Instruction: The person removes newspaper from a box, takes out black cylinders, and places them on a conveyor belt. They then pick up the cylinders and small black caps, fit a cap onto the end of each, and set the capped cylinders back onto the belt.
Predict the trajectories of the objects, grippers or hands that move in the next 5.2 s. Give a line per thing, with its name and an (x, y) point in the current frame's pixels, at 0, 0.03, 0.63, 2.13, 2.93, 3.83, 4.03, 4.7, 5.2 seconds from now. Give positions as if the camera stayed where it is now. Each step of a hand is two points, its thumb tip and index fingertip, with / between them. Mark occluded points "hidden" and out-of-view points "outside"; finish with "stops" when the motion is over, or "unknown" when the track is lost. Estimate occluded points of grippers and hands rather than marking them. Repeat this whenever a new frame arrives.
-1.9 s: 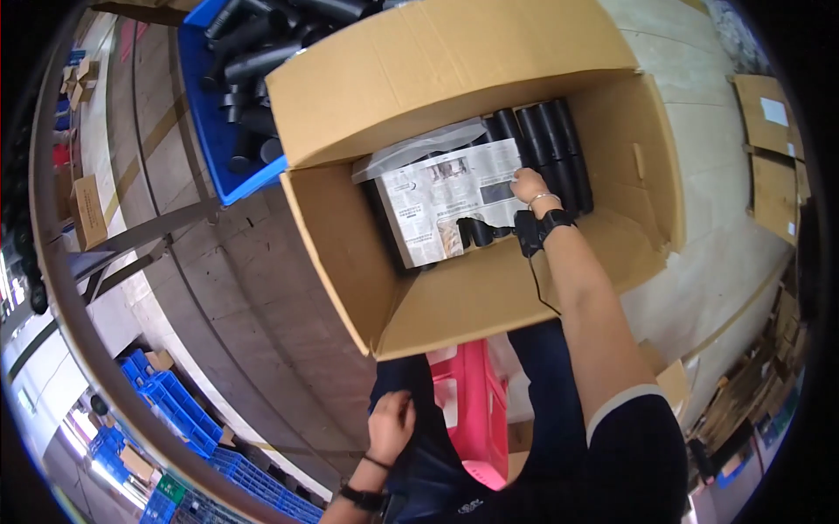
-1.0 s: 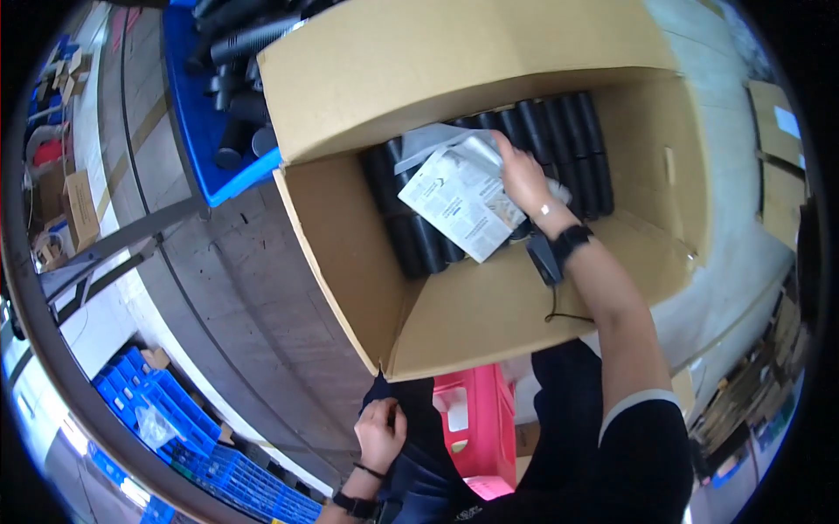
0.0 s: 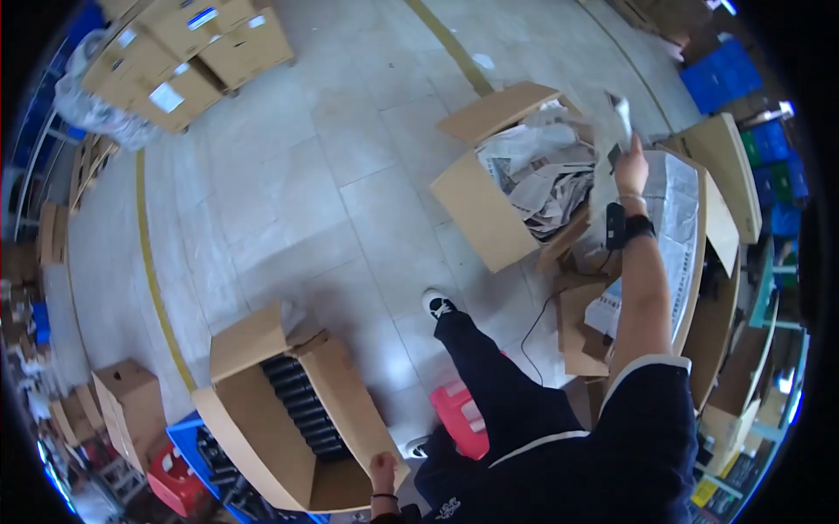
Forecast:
newspaper sheet: (607, 157) (618, 150) (564, 134) (559, 147) (559, 147) (559, 147) (559, 147) hidden hidden
white paper strip: (616, 115) (624, 110) (518, 137) hidden (410, 96) (410, 96) (410, 96) hidden hidden
left hand: (393, 455)/(396, 456) (392, 444)/(394, 444) (380, 376)/(380, 375) (401, 399)/(401, 396) (330, 477)/(330, 475) (361, 339)/(364, 335) (332, 371)/(333, 367) (338, 463)/(339, 459) (370, 432)/(373, 445)
right hand: (632, 165)/(637, 149) (632, 154)/(635, 135) (506, 178)/(514, 156) (417, 260)/(403, 249) (374, 363)/(368, 355) (421, 219)/(416, 217) (342, 321)/(339, 321) (275, 396)/(278, 392) (330, 351)/(319, 340)

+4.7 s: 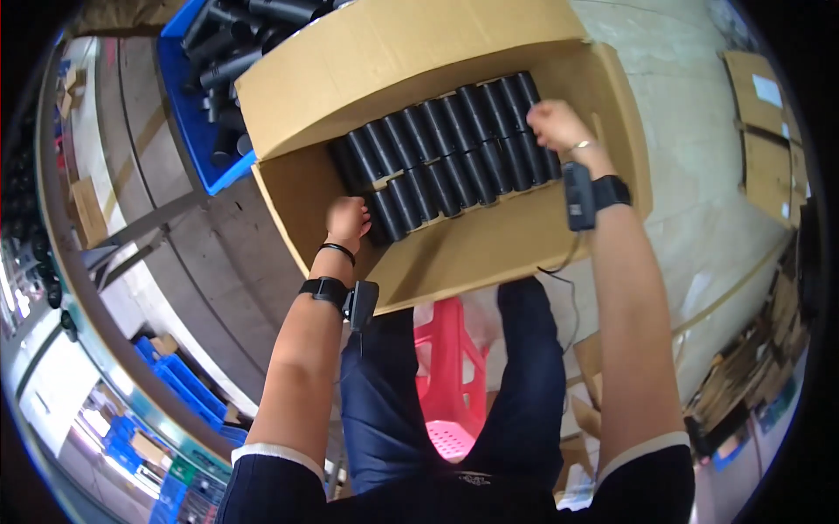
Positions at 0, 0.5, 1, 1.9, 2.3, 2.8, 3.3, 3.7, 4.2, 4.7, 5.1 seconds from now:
bunch of black cylinders: (439, 189) (441, 188) (442, 185) (450, 187) (448, 188) (447, 196) (444, 202) (438, 206) (442, 219) (387, 424) (257, 470)
black cylinder: hidden hidden hidden hidden hidden (473, 187) (473, 193) (466, 197) (484, 198) (428, 396) (233, 470)
left hand: (364, 198)/(368, 196) (381, 203)/(354, 206) (415, 198)/(400, 191) (428, 205)/(410, 183) (428, 200)/(418, 186) (427, 197)/(434, 197) (428, 195)/(440, 203) (418, 195)/(425, 200) (407, 204)/(424, 212) (328, 437)/(359, 450) (226, 490)/(247, 498)
right hand: (536, 120)/(536, 123) (516, 160)/(531, 146) (477, 181)/(487, 163) (494, 183)/(494, 162) (485, 178)/(480, 161) (477, 188)/(469, 177) (477, 193)/(468, 184) (470, 194)/(462, 194) (486, 199)/(470, 191) (418, 392)/(417, 365) (216, 471)/(233, 461)

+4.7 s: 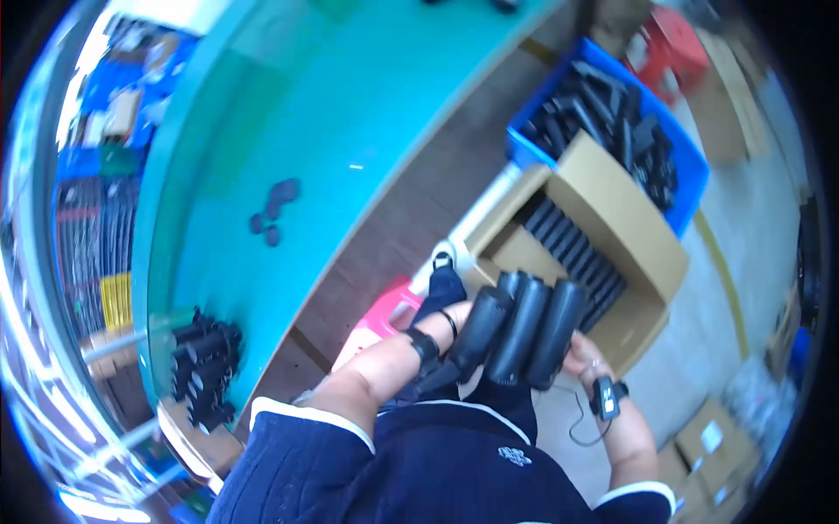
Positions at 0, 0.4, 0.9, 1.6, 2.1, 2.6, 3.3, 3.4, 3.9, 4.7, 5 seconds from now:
bunch of black cylinders: (519, 330) (444, 270) (366, 182) (368, 131) (371, 137) (355, 138) (356, 140) (356, 140) (356, 140) (356, 140) (350, 124)
black cylinder: hidden hidden hidden (362, 56) (383, 47) (382, 31) (382, 31) (382, 31) (382, 31) (382, 31) (387, 22)
black cylinder: (556, 333) (445, 268) (329, 135) (331, 84) (343, 80) (335, 72) stops
left hand: (493, 307)/(497, 329) (371, 258)/(389, 283) (285, 164)/(312, 165) (290, 147)/(301, 143) (264, 172)/(296, 167) (281, 173)/(289, 186) (284, 180)/(292, 192) (285, 182)/(292, 194) (284, 181)/(292, 194) (283, 177)/(290, 192) (281, 164)/(288, 176)
right hand: (563, 326)/(546, 320) (464, 252)/(450, 257) (350, 113)/(343, 140) (340, 54)/(355, 70) (355, 47)/(378, 37) outside outside outside outside outside (394, 32)/(400, 14)

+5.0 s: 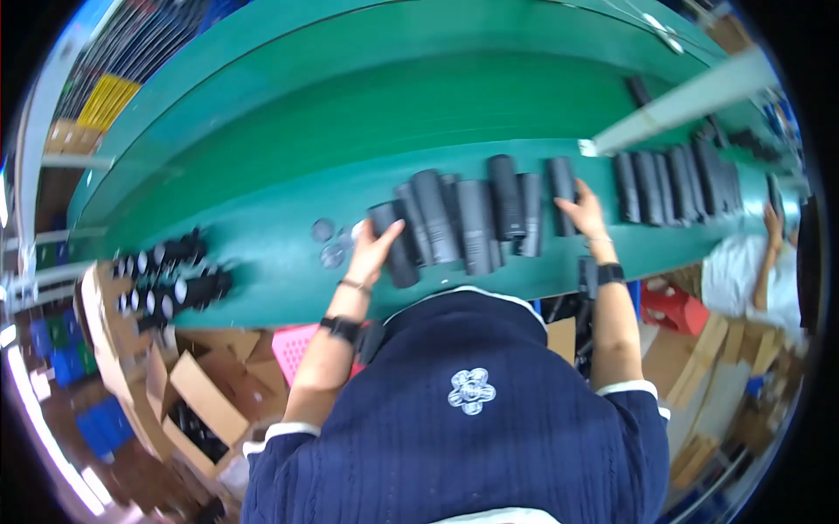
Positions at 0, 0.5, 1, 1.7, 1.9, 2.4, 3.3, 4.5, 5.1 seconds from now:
bunch of black cylinders: (463, 223) (420, 227) stops
black cylinder: (562, 195) (408, 230) (282, 307) (293, 298) (294, 292) (253, 295) stops
small black cap: hidden (409, 179) (295, 271) (298, 287) (303, 280) (290, 272) (263, 256) (272, 279) (271, 281)
thin dark disc: hidden (319, 233) (319, 233) (319, 233) (319, 233) (342, 227) hidden hidden hidden
left hand: (399, 224)/(387, 220) (387, 239)/(368, 188) (305, 283)/(302, 256) (323, 302)/(314, 278) (318, 301)/(312, 277) (270, 288)/(263, 263) (269, 298)/(264, 269) (280, 293)/(281, 272) (281, 293)/(282, 271)
right hand: (556, 200)/(570, 179) (420, 256)/(437, 191) (304, 274)/(290, 256) (301, 284)/(297, 281) (304, 266)/(298, 267) (342, 213)/(341, 210) (267, 276)/(259, 242) (278, 296)/(258, 279) (278, 301)/(257, 280)

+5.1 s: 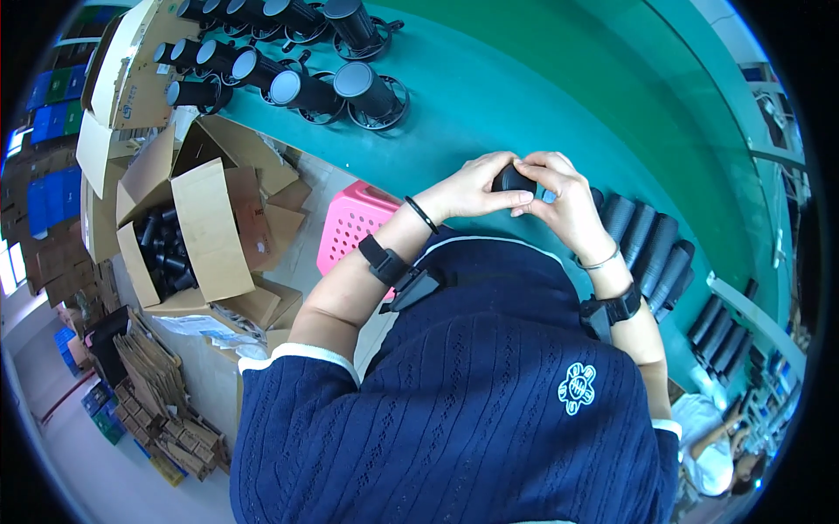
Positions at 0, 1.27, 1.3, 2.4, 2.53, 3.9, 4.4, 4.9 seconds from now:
black cylinder: (501, 183) (490, 183) (490, 183) (489, 186) (489, 186) (489, 189) stops
small black cap: (522, 178) (518, 180) (517, 179) (507, 188) (508, 190) (508, 184) (492, 195) (491, 189)
left hand: (525, 202)/(522, 172) (522, 217)/(513, 157) (524, 219)/(514, 158) (517, 201)/(508, 155) (518, 204)/(506, 148) (510, 212)/(505, 163) (507, 220)/(499, 173) (509, 211)/(497, 164)
right hand: (521, 209)/(519, 166) (519, 211)/(511, 158) (521, 210)/(513, 157) (513, 186)/(504, 164) (510, 181)/(499, 165) (511, 216)/(507, 166) (515, 198)/(501, 172) (502, 173)/(489, 167)

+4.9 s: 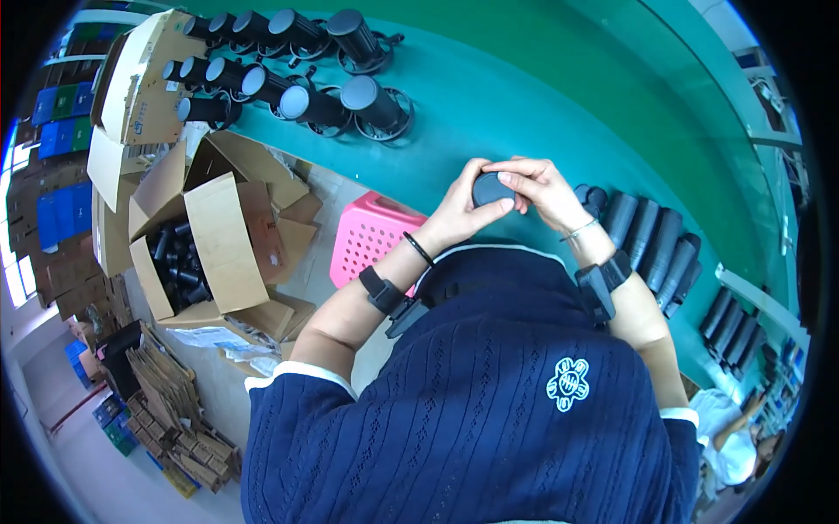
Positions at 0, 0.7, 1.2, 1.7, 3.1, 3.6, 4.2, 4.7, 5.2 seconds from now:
black cylinder: (490, 196) (505, 195) (510, 201) (517, 199) (527, 177) (663, 208) (745, 219) (746, 230) (746, 230)
small black cap: (494, 191) (524, 167) (518, 183) (520, 192) (546, 222) (652, 158) (753, 206) stops
black cylinder: (675, 272) (675, 272) (675, 272) (675, 272) (675, 272) (675, 272) (675, 272) (675, 272) (693, 259)
left hand: (512, 211)/(498, 167) (528, 203)/(522, 156) (521, 212)/(510, 173) (516, 213)/(518, 164) (517, 206)/(554, 187) (638, 202)/(631, 135) (609, 196)/(608, 195) (629, 212)/(629, 210) (686, 258)/(686, 225)
right hand: (504, 175)/(491, 170) (522, 192)/(522, 149) (511, 210)/(517, 164) (527, 216)/(521, 169) (554, 219)/(551, 180) (617, 251)/(635, 188) (724, 223)/(741, 229) (693, 252)/(703, 245) (678, 302)/(699, 273)

